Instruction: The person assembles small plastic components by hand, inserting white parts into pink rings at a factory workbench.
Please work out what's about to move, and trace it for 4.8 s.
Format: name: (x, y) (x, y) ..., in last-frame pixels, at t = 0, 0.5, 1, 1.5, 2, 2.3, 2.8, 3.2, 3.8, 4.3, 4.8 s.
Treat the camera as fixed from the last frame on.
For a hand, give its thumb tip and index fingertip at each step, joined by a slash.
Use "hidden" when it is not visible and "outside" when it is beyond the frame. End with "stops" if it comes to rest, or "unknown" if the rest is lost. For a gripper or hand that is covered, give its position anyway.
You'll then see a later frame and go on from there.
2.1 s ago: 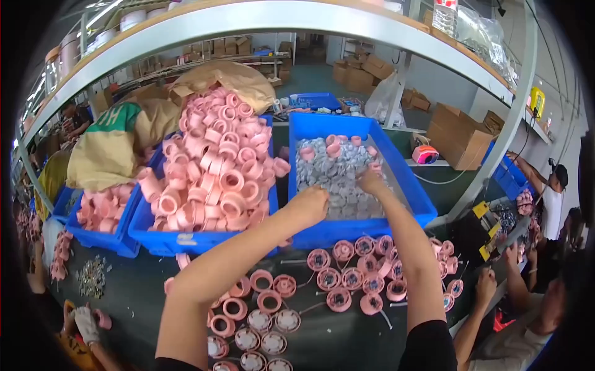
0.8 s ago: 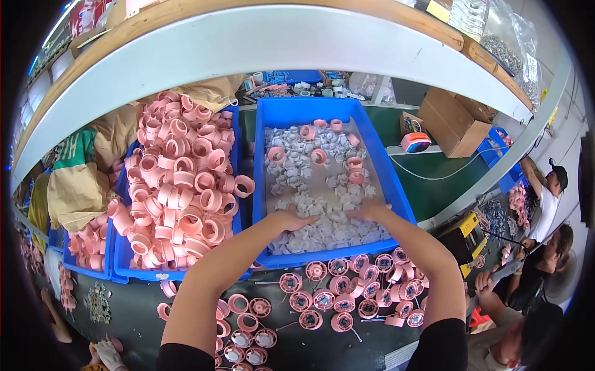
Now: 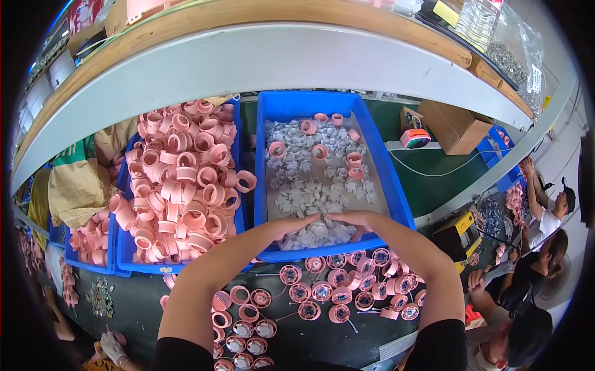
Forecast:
bunch of white plastic parts: (321, 232) (315, 228) (315, 213) (302, 231) (288, 282) (273, 276) (266, 286) (261, 298) stops
pink housing with white insert: hidden hidden hidden hidden (265, 357) (265, 357) (265, 357) (265, 357) (265, 356) (239, 368) (242, 369)
pink housing with white insert: hidden hidden hidden hidden (244, 355) (244, 355) (244, 355) (244, 355) (248, 352) (218, 359) (216, 362)
pink housing with white insert: hidden hidden hidden hidden (224, 359) (224, 359) (224, 359) (227, 362) hidden hidden (202, 367)
pink wired housing: hidden hidden hidden hidden hidden hidden hidden hidden hidden (233, 330) (246, 315)
left hand: (321, 215)/(295, 217) (308, 200)/(320, 213) (307, 182)/(319, 192) (292, 191)/(308, 195) (282, 254)/(297, 252) (263, 254)/(270, 243) (260, 278)/(240, 252) (227, 359)/(215, 350) (258, 359)/(248, 347) (223, 363)/(211, 353) (180, 328)/(161, 317)
right hand: (326, 216)/(332, 216) (317, 201)/(310, 213) (319, 183)/(310, 196) (309, 194)/(295, 204) (295, 263)/(290, 253) (277, 266)/(272, 255) (279, 284)/(286, 258) (262, 323)/(250, 312) (262, 359)/(245, 337) (235, 370)/(215, 346) (254, 312)/(251, 295)

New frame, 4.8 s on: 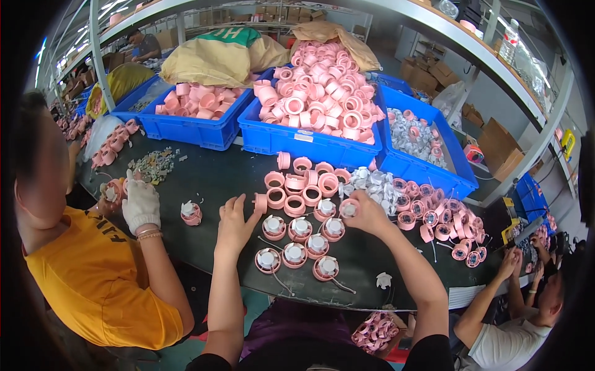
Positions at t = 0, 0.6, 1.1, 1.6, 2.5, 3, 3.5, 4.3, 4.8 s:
empty pink ring: (259, 203) (247, 202) (265, 204) (265, 204) hidden hidden hidden hidden hidden
pink wired housing: (350, 210) (379, 225) (425, 232) (395, 259) (356, 283) (373, 271) (351, 266) hidden hidden
pink wired housing: hidden hidden hidden hidden hidden (413, 222) (403, 219) (386, 269) (360, 277)
white plastic insert: hidden hidden (358, 217) (348, 242) (337, 273) (355, 268) hidden hidden hidden
white plastic insert: hidden hidden hidden hidden hidden hidden (380, 279) (347, 259) (331, 271)
left hand: (256, 214)/(239, 196) (254, 208)/(238, 185) (348, 232)/(353, 228) (354, 237)/(367, 238) (342, 270)/(359, 247) (374, 274)/(371, 245) (362, 258)/(363, 240) (361, 265)/(360, 246) (341, 283)/(346, 252)
right hand: (347, 220)/(352, 201) (374, 238)/(379, 213) (419, 232)/(431, 220) (375, 274)/(395, 245) (340, 294)/(357, 263) (364, 291)/(374, 253) (394, 222)/(404, 206) (359, 286)/(379, 252) (341, 292)/(354, 260)

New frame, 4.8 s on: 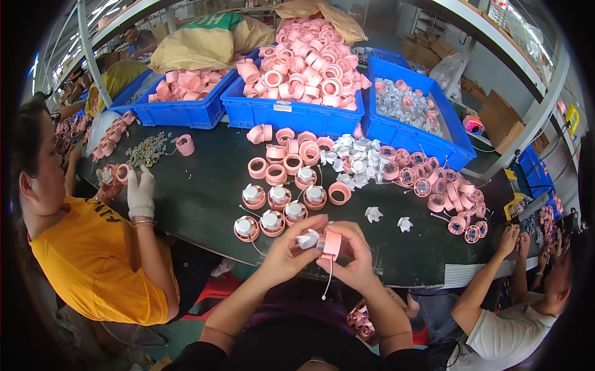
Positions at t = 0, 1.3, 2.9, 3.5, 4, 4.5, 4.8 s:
pink wired housing: (330, 244) (306, 253) (248, 229) (196, 172) stops
pink wired housing: hidden hidden (385, 165) (395, 207) (376, 232) (353, 249) (350, 250)
white plastic insert: hidden (332, 229) (332, 229) (332, 229) (332, 229) (324, 224) (320, 221)
white plastic insert: (308, 239) (295, 242) hidden hidden (193, 169) stops
white plastic insert: (374, 214) (374, 214) (374, 214) (374, 214) (361, 228) (346, 240) hidden
left hand: (319, 253)/(323, 220) (292, 242)/(305, 218) (241, 210)/(230, 186) (355, 221)/(353, 195) (363, 236)/(364, 220) (339, 228)/(356, 212) (344, 233)/(355, 209)
right hand: (318, 262)/(330, 228) (302, 266)/(314, 234) (382, 176)/(390, 158) (385, 218)/(397, 196) (370, 246)/(382, 218) (344, 261)/(361, 228) (343, 260)/(357, 232)

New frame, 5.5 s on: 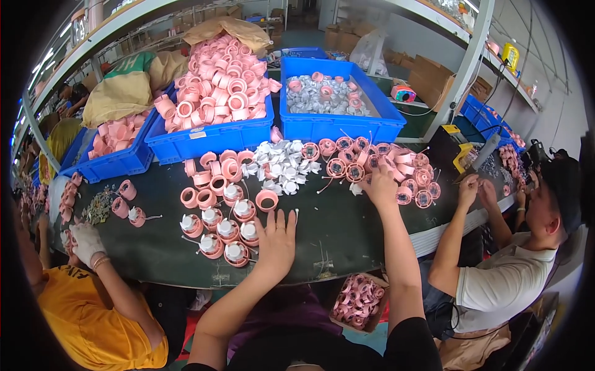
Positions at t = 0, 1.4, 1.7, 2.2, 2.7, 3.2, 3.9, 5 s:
pink wired housing: (372, 181) (302, 241) (298, 248) (294, 247) stops
pink wired housing: hidden (345, 175) (345, 175) (349, 173) (328, 196) (328, 201) (333, 212) (284, 254)
white plastic insert: (356, 188) (294, 242) stops
left hand: (290, 236)/(293, 212) (289, 226)/(298, 207) (289, 232)/(295, 208) (312, 253)/(319, 224) (287, 175)/(287, 169) (297, 180)/(295, 174) (315, 235)/(309, 216) (273, 246)/(273, 215)
right hand: (362, 185)/(372, 168) (300, 253)/(305, 224) (294, 260)/(299, 230) (340, 188)/(348, 165) (326, 200)/(329, 183) (327, 205)/(330, 184) (340, 208)/(335, 199) (284, 267)/(290, 234)

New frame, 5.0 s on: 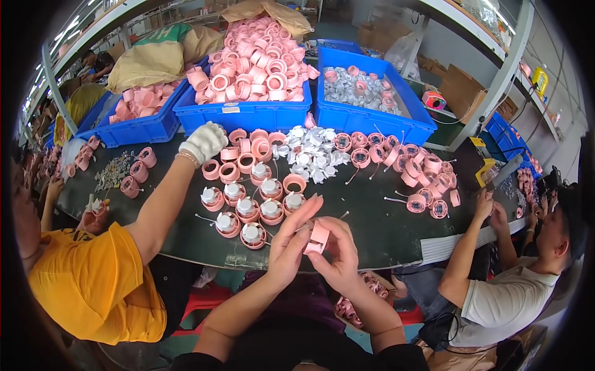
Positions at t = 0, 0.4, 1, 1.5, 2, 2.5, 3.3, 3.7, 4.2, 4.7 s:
pink wired housing: (316, 234) (316, 234) (316, 234) (316, 234) (278, 232) stops
pink wired housing: (318, 238) (313, 246) (312, 250) (349, 232) (329, 232) (306, 230) stops
pink wired housing: (416, 203) (416, 203) (416, 203) (416, 203) (382, 203) (365, 210) (334, 243) (343, 241) (356, 211) hidden
white plastic insert: (316, 230) (316, 230) (316, 230) (316, 230) (277, 229) stops
white plastic insert: hidden hidden hidden hidden hidden hidden (321, 229) (332, 220) (343, 211) hidden
left hand: (305, 230)/(309, 198) (288, 228)/(297, 198) (288, 239)/(298, 197) (351, 242)/(351, 204) (317, 246)/(330, 224) (329, 178)/(325, 172) (321, 236)/(341, 205) (341, 236)/(349, 202) (359, 226)/(349, 176) (343, 236)/(358, 204)
right hand: (310, 252)/(323, 220) (306, 258)/(319, 226) (302, 264)/(316, 234) (359, 243)/(368, 206) (378, 205)/(382, 193) (353, 222)/(364, 198) (321, 257)/(339, 225) (327, 252)/(345, 223) (351, 232)/(364, 189) (351, 173)/(360, 151)

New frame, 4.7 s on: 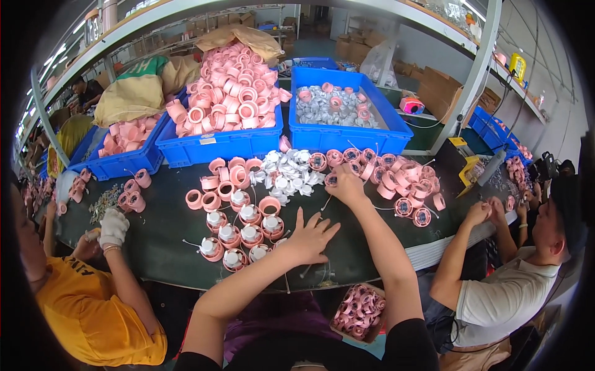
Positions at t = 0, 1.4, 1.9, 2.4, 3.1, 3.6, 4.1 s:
pink wired housing: (333, 180) (310, 232) (310, 235) (338, 233) (316, 245) stops
white plastic insert: hidden (296, 224) (298, 231) (307, 236) (316, 241) stops
left hand: (325, 252)/(336, 220) (297, 232)/(302, 207) (303, 241)/(304, 211) (340, 247)/(335, 215) (325, 195)/(328, 185) (327, 198)/(323, 192) (309, 210)/(308, 203)
right hand: (329, 189)/(335, 167) (305, 247)/(316, 215) (306, 247)/(316, 217) (359, 220)/(356, 196) (338, 217)/(344, 193) (339, 212)/(351, 194) (330, 205)/(335, 196)

